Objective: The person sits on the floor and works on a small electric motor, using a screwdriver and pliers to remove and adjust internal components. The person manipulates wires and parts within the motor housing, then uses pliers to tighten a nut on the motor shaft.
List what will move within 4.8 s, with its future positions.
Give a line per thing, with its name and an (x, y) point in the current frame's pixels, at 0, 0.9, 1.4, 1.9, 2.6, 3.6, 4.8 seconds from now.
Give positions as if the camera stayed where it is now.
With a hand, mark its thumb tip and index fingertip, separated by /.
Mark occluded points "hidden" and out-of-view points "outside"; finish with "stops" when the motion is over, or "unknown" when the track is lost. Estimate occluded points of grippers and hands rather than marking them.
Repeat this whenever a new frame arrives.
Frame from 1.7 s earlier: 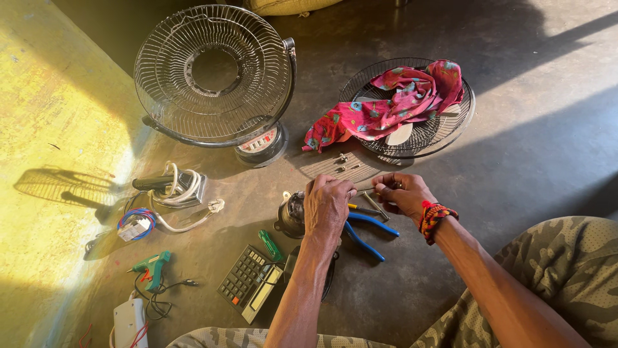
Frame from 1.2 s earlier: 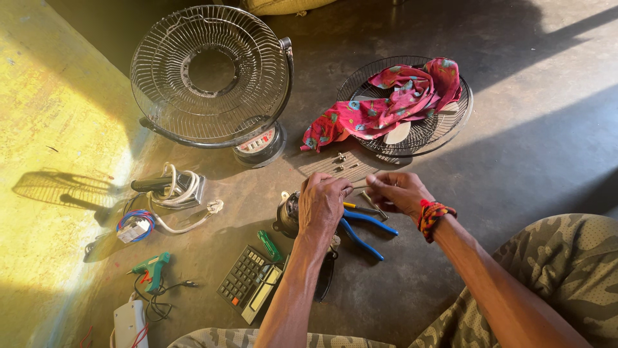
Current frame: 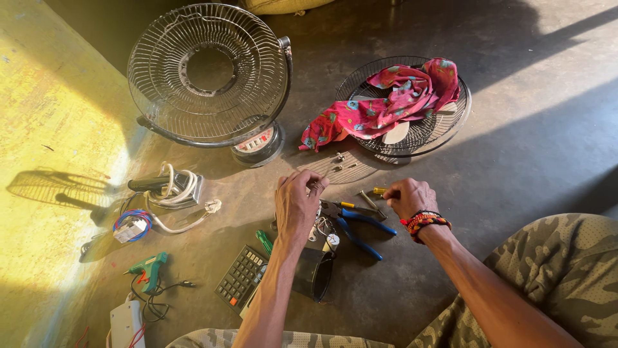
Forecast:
small metal fan motor: (311, 226) (302, 212) (302, 215) (300, 217) (299, 219) (299, 220) (291, 211)
black plastic motor cover: (312, 274) (312, 274) (311, 279) (310, 278) (303, 287) (304, 287) (324, 271)
long thin metal bolt: hidden (334, 200) (339, 203) (330, 208) (317, 218) (317, 219) (316, 204)
left hand: (328, 180)/(319, 181) (322, 199)/(267, 204) (319, 210)/(282, 217) (317, 222)/(282, 218) (313, 221)/(283, 222) (318, 231)/(283, 220) (266, 213)/(311, 210)
right hand: (389, 201)/(386, 194) (350, 203)/(357, 208) (354, 202)/(358, 206) (344, 211)/(339, 216) (335, 225)/(333, 231) (336, 227)/(337, 234) (330, 206)/(333, 203)

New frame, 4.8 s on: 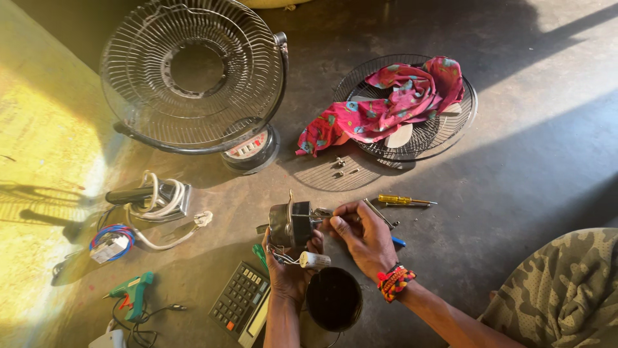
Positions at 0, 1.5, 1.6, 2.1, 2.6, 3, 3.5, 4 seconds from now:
small metal fan motor: (292, 224) (290, 231) (291, 230) (297, 228) (303, 225) (304, 224) (313, 223) (305, 220)
black plastic motor cover: (334, 299) (330, 311) stops
long thin metal bolt: (320, 217) (318, 226) (317, 226) (323, 227) (329, 227) (329, 227) hidden hidden
left hand: (264, 227)/(313, 222) (265, 235)/(318, 230) (265, 237)/(318, 230) (270, 230)/(319, 233) (273, 227)/(320, 230) (275, 225)/(315, 227) (297, 225)/(318, 232) (301, 227)/(313, 227)
right hand: (336, 220)/(338, 216) (337, 228)/(339, 220) (338, 227)/(338, 219) (336, 223)/(336, 219) (349, 217)/(348, 219) (343, 228)/(342, 227) (343, 225)/(340, 237) (337, 227)/(330, 232)

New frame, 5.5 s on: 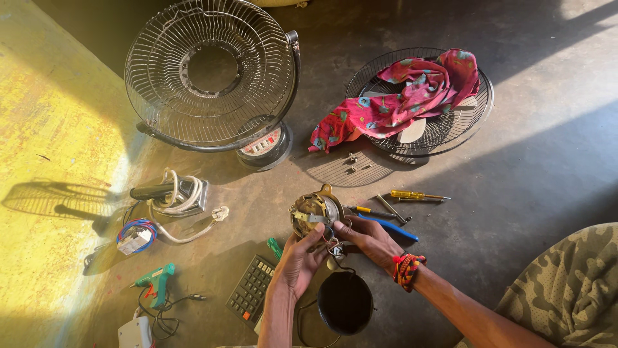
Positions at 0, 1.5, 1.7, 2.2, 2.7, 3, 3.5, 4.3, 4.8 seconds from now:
left hand: (320, 228)/(321, 217) (335, 227)/(326, 213) (332, 227)/(329, 222) (332, 222)/(320, 215) (329, 221)/(322, 215) (333, 219)/(282, 204) (322, 221)/(288, 213) (306, 221)/(301, 222) (346, 233)/(306, 225)
right hand: (340, 221)/(334, 221) (347, 215)/(342, 232) (345, 218)/(341, 235) (344, 217)/(344, 239) (343, 218)/(341, 238) (347, 217)/(344, 236) (347, 211)/(352, 204) (355, 226)/(355, 227) (361, 219)/(354, 223)

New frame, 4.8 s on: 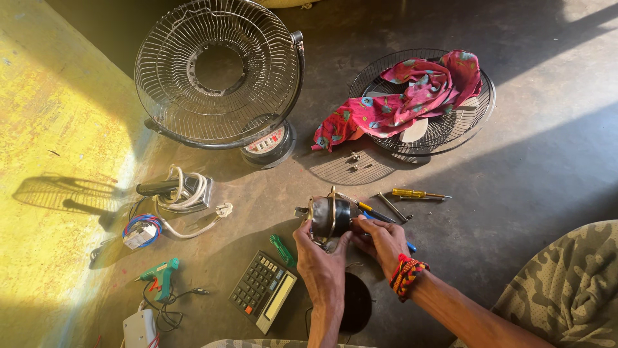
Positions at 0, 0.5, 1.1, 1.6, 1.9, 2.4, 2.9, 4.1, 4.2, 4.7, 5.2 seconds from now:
small metal fan motor: (329, 217) (318, 217) (309, 218) (312, 218) (321, 219) (313, 228) (334, 217) (340, 214) (339, 215) (337, 215) (329, 217)
black plastic motor cover: (354, 303) (344, 297) (342, 300) (328, 311) stops
left hand: (347, 231)/(308, 222) (338, 229)/(295, 217) (327, 225)/(284, 218) (334, 228)/(290, 214) (336, 233)/(298, 212) (333, 235)/(291, 219) (340, 241)/(311, 203) (347, 239)/(317, 189) (346, 240)/(315, 188) (344, 240)/(310, 188) (340, 241)/(304, 195)
right hand: (361, 218)/(354, 222) (346, 232)/(339, 223) (383, 210)/(377, 200) (409, 216)/(408, 212) (390, 210)/(391, 203) (298, 212)/(293, 205) (323, 200)/(321, 192) (329, 185)/(339, 187) (330, 185)/(338, 192) (332, 186)/(337, 192) (336, 198)/(334, 183)

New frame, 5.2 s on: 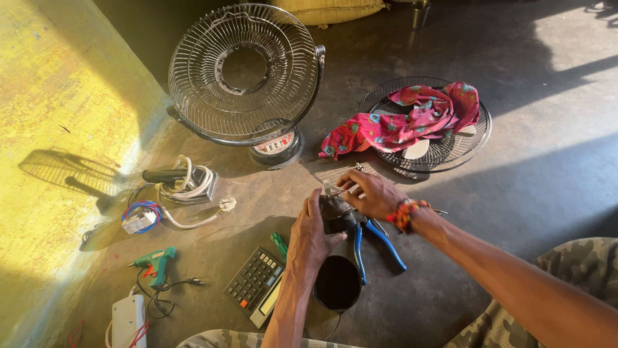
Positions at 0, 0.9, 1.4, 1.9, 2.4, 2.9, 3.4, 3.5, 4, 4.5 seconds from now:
small metal fan motor: (337, 212) (332, 210) (325, 202) (328, 203) (327, 203) (323, 204) (326, 202) (327, 202) (321, 205) (316, 205)
blue-handled pliers: (368, 240) (366, 238) (375, 223) (357, 231) (357, 231) (351, 235) (356, 232) (365, 227) (366, 239) (374, 273)
left hand: (345, 236)/(316, 188) (346, 225)/(311, 200) (341, 215)/(305, 210) (334, 219)/(310, 208) (335, 217)/(303, 211) (331, 218)/(302, 211) (326, 214)/(300, 209) (315, 213)/(304, 212) (297, 216)/(298, 217) (297, 218)/(301, 217)
right hand: (344, 195)/(343, 182) (364, 269)/(383, 236) (363, 252)/(378, 237) (363, 255)/(369, 231) (354, 260)/(363, 235) (351, 267)/(358, 245) (356, 263)/(364, 244) (362, 255)/(375, 236) (361, 259)/(378, 227) (314, 204)/(334, 192)

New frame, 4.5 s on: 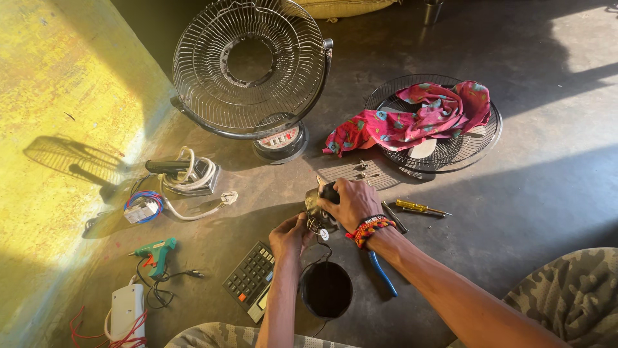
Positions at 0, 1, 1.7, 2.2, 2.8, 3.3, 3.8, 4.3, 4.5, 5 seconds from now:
small metal fan motor: (322, 203) (318, 208) (318, 209) (318, 208) (318, 209) (319, 208) (325, 204) (334, 199) stops
left hand: (302, 215)/(306, 215) (300, 220)/(301, 217) (302, 220)/(305, 219) (314, 230)/(312, 226) (304, 222)/(310, 226) (308, 219)/(311, 218) (309, 213)/(309, 213) (319, 207)/(317, 214) (323, 206)/(317, 208) (331, 198)/(329, 186)
right hand: (320, 202)/(340, 190) (323, 206)/(333, 187) (321, 208)/(331, 190) (321, 207)/(332, 186) (321, 208)/(332, 192) (320, 208)/(334, 189) (330, 203)/(342, 184) (340, 200)/(356, 179) (341, 198)/(362, 181) (349, 200)/(364, 195)

